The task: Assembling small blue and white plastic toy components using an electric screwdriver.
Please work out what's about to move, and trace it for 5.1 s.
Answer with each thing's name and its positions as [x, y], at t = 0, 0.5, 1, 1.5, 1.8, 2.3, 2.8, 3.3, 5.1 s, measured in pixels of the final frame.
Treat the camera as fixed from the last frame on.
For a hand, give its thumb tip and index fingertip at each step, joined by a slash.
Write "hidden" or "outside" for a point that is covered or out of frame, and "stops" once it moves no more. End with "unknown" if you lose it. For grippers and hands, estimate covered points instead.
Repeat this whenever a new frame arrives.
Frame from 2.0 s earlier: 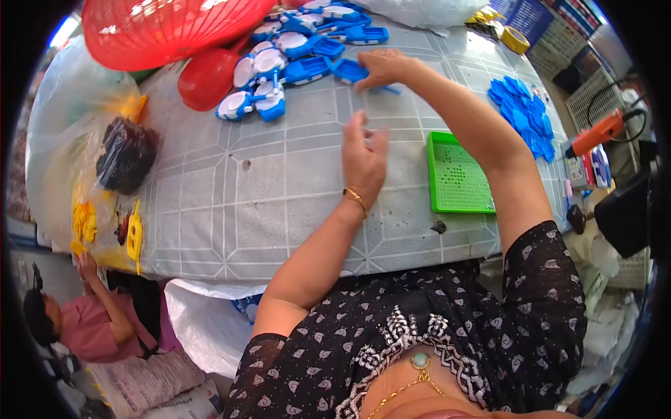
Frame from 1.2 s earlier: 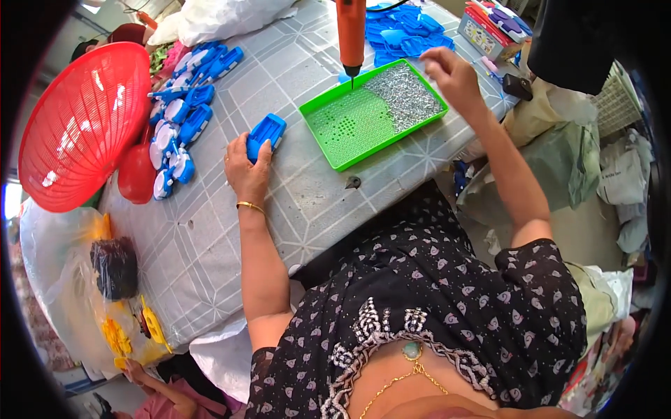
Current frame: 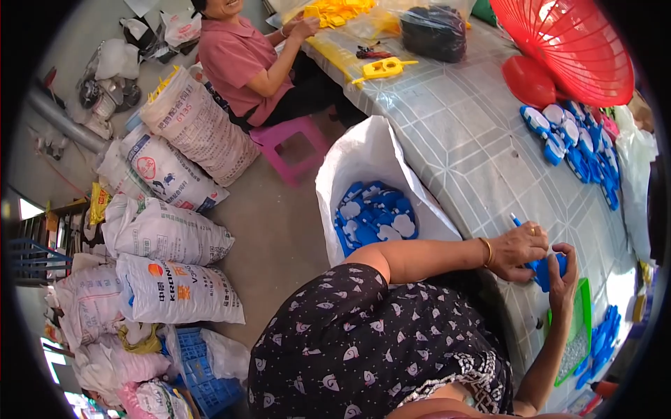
blue and white toy phone body: [537, 262] [529, 247] [538, 257] stops
blue plastic battery cover: [556, 266] [543, 236] [576, 267] [546, 270] stops
orange electric screwdriver: hidden hidden hidden hidden hidden hidden [627, 330] [612, 327] [609, 308]
left hand: [531, 278]/[542, 261] [537, 231]/[532, 235] [532, 278]/[554, 238] [526, 281]/[547, 246] [527, 281]/[548, 247] stops
right hand: [553, 257]/[558, 249] [537, 254]/[556, 228] [567, 280]/[585, 264] [539, 285]/[554, 264] [538, 287]/[550, 264] [550, 285]/[564, 268] unknown

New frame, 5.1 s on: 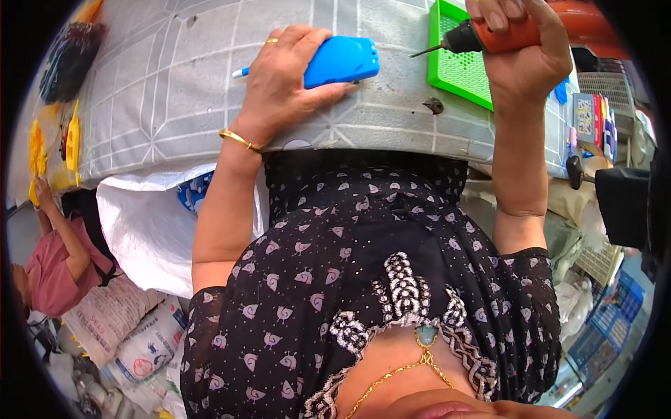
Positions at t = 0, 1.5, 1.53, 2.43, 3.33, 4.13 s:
blue and white toy phone body: [327, 62] [326, 64] [326, 64] [328, 62] [342, 68] [309, 57]
blue plastic battery cover: [352, 59] [353, 60] [353, 60] [355, 59] [359, 67] [324, 50]
orange electric screwdriver: [545, 27] [478, 12] [478, 12] [498, 5] [482, 20] outside
left hand: [348, 86]/[334, 35] [352, 89]/[341, 35] [353, 88]/[341, 35] [350, 77]/[339, 38] [360, 98]/[358, 46] [340, 76]/[319, 30]

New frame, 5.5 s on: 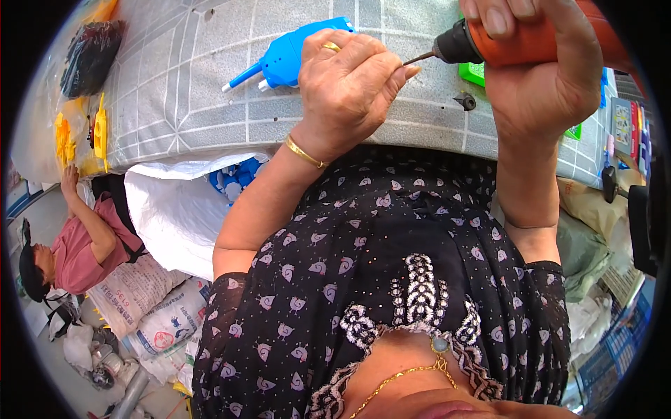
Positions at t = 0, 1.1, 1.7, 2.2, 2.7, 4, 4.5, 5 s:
blue and white toy phone body: [296, 54] [315, 51] hidden hidden [320, 50] [321, 53] [323, 54] [325, 57]
blue plastic battery cover: [327, 29] [338, 41] hidden hidden [344, 41] [348, 44] [350, 45] [351, 48]
orange electric screwdriver: [545, 34] outside outside outside outside outside outside outside
left hand: [410, 75]/[396, 69] [351, 79]/[315, 24] unknown

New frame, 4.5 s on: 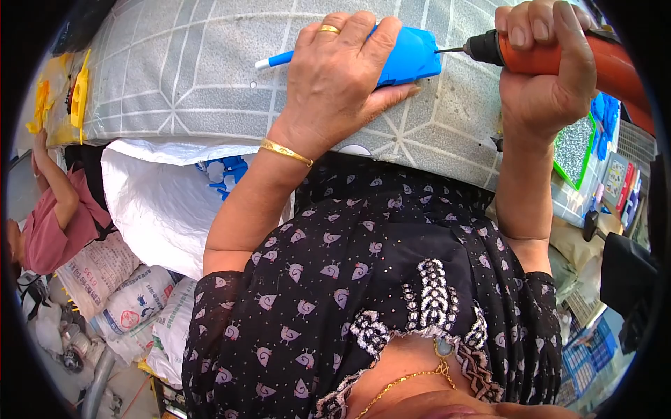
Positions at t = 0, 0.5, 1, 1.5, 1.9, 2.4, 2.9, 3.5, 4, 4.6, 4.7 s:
blue and white toy phone body: [392, 58] [393, 60] [360, 34] hidden hidden hidden hidden hidden hidden hidden hidden
blue plastic battery cover: [415, 54] [415, 57] [396, 28] hidden hidden hidden hidden hidden hidden hidden hidden
orange electric screwdriver: [571, 57] [551, 45] [622, 76] hidden hidden hidden hidden hidden hidden hidden hidden
bunch of blue plastic covers: [605, 118] [605, 118] [605, 118] [605, 118] [589, 78] [586, 80] [586, 80] [586, 80] [586, 80] [564, 58] [569, 59]
left hand: [408, 88]/[399, 23] [409, 94]/[399, 26] [393, 71]/[370, 1] [234, 197]/[213, 175] [243, 206]/[229, 172] [326, 143]/[333, 101] [355, 105]/[356, 65] [337, 105]/[340, 67] [321, 103]/[328, 65] stops
right hand: outside/[566, 11] outside unknown

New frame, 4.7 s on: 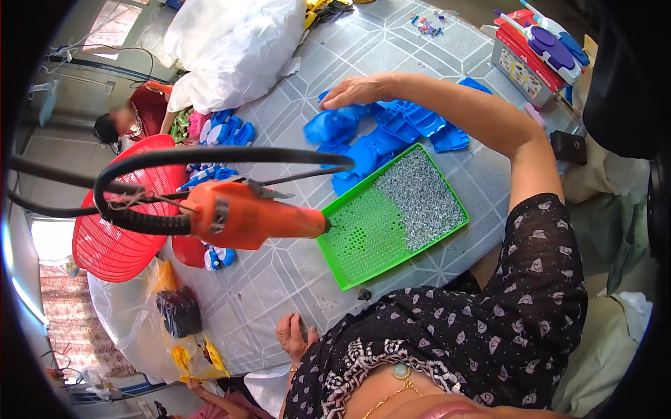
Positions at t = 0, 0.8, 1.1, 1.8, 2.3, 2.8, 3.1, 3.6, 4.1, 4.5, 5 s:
blue and white toy phone body: [212, 260] [212, 260] [212, 260] [212, 260] [212, 260] [212, 260] [212, 260] [212, 260] [209, 262] [208, 264] [281, 292]
blue plastic battery cover: [450, 139] [450, 139] [450, 139] [450, 139] [450, 139] [450, 139] [458, 143] [501, 137] [308, 322] [301, 290] [267, 291]
left hand: [312, 328]/[297, 315] [314, 323]/[298, 311] [313, 322]/[297, 311] [309, 327]/[295, 314] [310, 329]/[295, 316] [311, 328]/[296, 315] [312, 323]/[296, 312] [319, 320]/[302, 311] [229, 258]/[216, 250] [213, 247]/[213, 243] [253, 293]/[251, 288]
right hand: [325, 110]/[323, 109] [434, 117]/[427, 114] [467, 73]/[461, 66] [416, 108]/[403, 96] [400, 73]/[401, 71] [406, 45]/[402, 38] [458, 116]/[458, 109] [516, 113]/[513, 113] [334, 264]/[332, 258] [316, 254]/[309, 248] [293, 255]/[277, 243]

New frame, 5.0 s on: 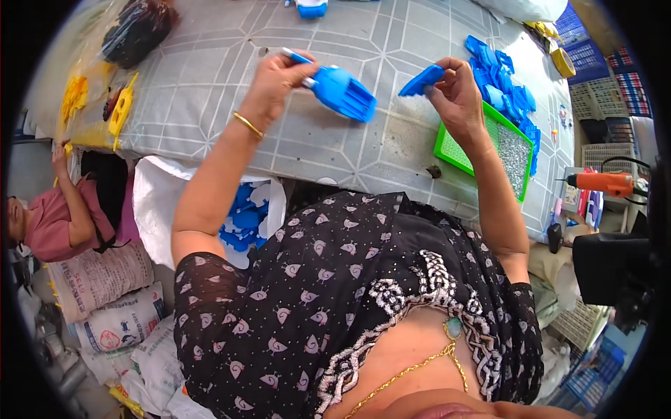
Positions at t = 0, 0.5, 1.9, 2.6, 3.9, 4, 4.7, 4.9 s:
blue and white toy phone body: [341, 92] [366, 88] [345, 97] [347, 99] [348, 105] [351, 107] [354, 107] [356, 106]
blue plastic battery cover: [423, 81] [390, 90] [362, 97] [363, 95] [356, 108] stops
left hand: [312, 62]/[309, 56] [364, 84]/[367, 70] [353, 119]/[350, 78] [357, 121]/[350, 78] [369, 124]/[353, 94] [371, 125]/[354, 92] [372, 126]/[359, 93] [372, 125]/[359, 92]
right hand: [428, 86]/[434, 65] [402, 93]/[407, 78] [376, 116]/[372, 87] [382, 116]/[367, 91] [390, 115]/[377, 85] stops

